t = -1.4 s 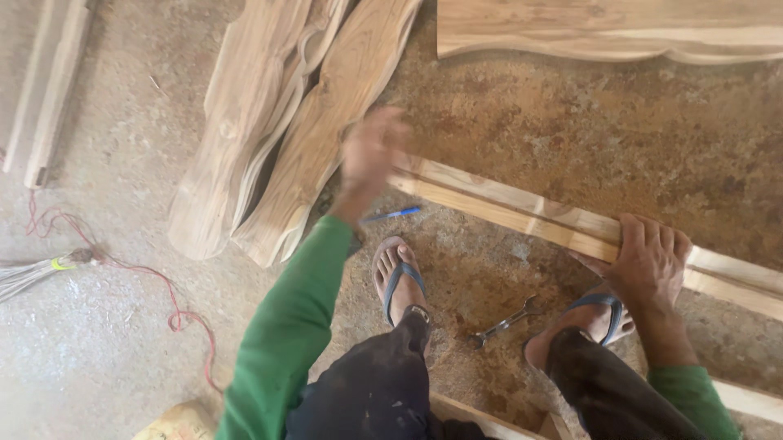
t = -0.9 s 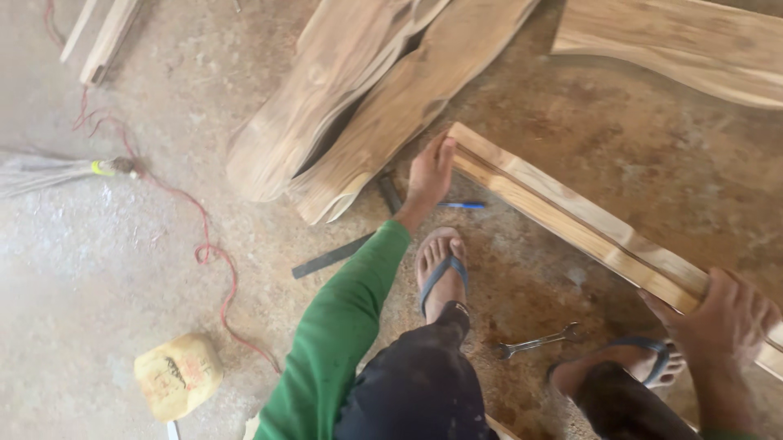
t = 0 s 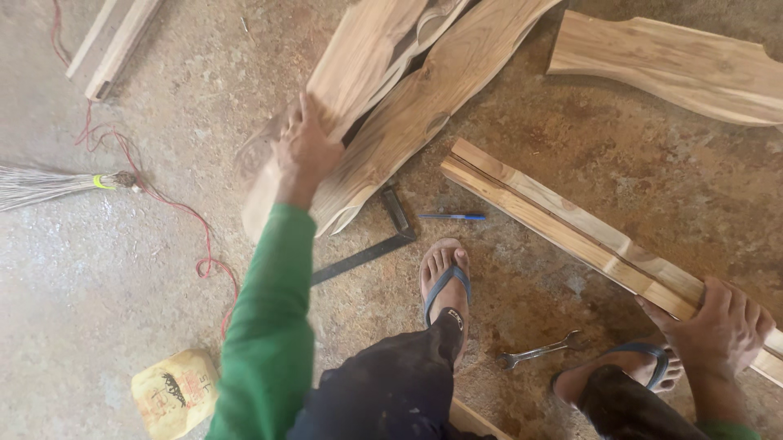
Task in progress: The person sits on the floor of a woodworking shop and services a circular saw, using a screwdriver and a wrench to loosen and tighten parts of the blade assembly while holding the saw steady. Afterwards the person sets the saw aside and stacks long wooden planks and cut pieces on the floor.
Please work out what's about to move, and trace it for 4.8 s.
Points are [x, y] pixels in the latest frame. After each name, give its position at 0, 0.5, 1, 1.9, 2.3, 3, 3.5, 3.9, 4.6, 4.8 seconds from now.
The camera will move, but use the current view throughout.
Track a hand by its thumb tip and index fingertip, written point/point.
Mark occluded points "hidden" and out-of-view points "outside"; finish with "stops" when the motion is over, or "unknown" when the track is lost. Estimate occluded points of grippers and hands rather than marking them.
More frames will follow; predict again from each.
shaped wooden plank with rounded end: [336, 86] [295, 155] [198, 211] [232, 215] stops
pale knotted shaped plank with rounded end: hidden [347, 88] [347, 88] [345, 80] [349, 119] [364, 128] [372, 132] [369, 126] [445, 203] [443, 224]
left hand: [338, 148]/[298, 95] [289, 198]/[301, 210] [217, 236]/[217, 256] [328, 157]/[277, 100] [308, 208]/[290, 182] [353, 239]/[346, 243] [340, 204]/[382, 193] [378, 230]/[402, 228] [453, 260]/[493, 251] [496, 292]/[528, 277]
right hand: [640, 302]/[710, 291] [645, 301]/[708, 289] [644, 305]/[705, 291] [643, 306]/[713, 289] [637, 306]/[703, 291] [633, 308]/[699, 295] [631, 309]/[696, 295] [632, 312]/[696, 296] [671, 313]/[694, 295] [698, 316]/[696, 292]

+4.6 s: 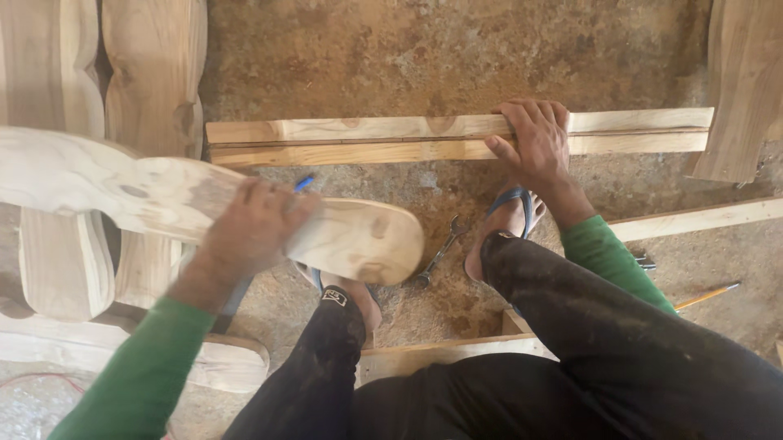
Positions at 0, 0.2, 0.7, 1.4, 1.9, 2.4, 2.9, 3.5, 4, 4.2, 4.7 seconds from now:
pale knotted shaped plank with rounded end: [171, 196] [206, 210] [270, 193] [270, 190] [280, 192] [308, 195] [441, 150] [442, 144] [443, 155] [443, 160] [426, 172]
left hand: [289, 224]/[314, 191] [346, 223]/[360, 192] [422, 213]/[439, 162] [353, 254]/[352, 196] [189, 211]/[185, 186] [251, 207]/[243, 202] [383, 163]/[381, 149] [385, 165]/[382, 158] [242, 172]/[209, 159] [243, 175]/[220, 159] [242, 188]/[232, 175]
right hand: [487, 139]/[500, 110] [502, 128]/[499, 105] [516, 111]/[503, 94] [499, 114]/[506, 94] [493, 122]/[504, 98] [495, 120]/[505, 95] [504, 118]/[511, 87] [494, 112]/[509, 84] [494, 123]/[508, 97] [492, 126]/[506, 103] [492, 129]/[503, 120]

